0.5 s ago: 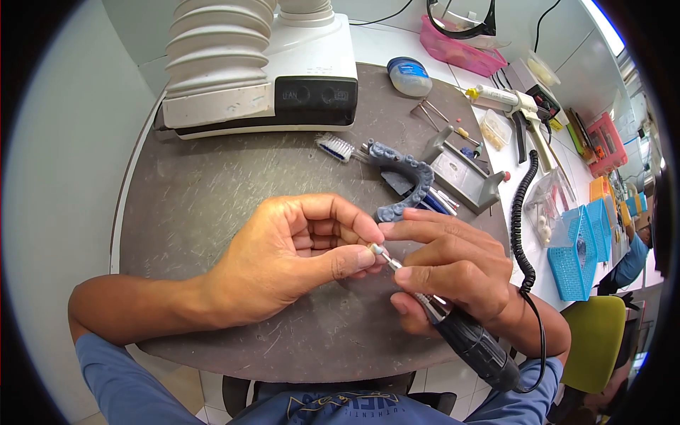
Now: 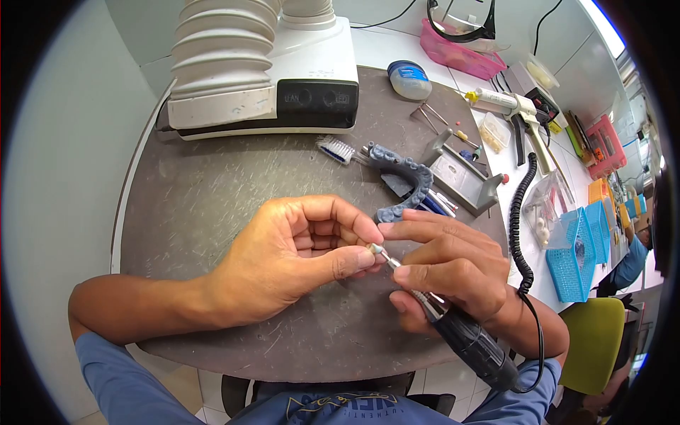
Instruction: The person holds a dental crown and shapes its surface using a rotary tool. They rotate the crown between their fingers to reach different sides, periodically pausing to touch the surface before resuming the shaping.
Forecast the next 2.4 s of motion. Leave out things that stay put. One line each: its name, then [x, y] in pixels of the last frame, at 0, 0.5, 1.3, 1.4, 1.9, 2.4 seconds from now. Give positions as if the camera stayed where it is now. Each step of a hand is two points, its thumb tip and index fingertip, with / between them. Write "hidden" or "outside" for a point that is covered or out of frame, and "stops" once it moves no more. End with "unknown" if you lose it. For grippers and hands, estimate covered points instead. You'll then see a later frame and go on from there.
left hand: [372, 258]/[373, 240] [365, 247]/[364, 231] [367, 244]/[370, 224] [362, 248]/[375, 231] [363, 242]/[372, 226] [363, 245]/[370, 226]
right hand: [391, 285]/[401, 273] [393, 299]/[402, 289] [390, 296]/[396, 289] [390, 295]/[397, 287] [385, 300]/[398, 283] [388, 300]/[397, 285]

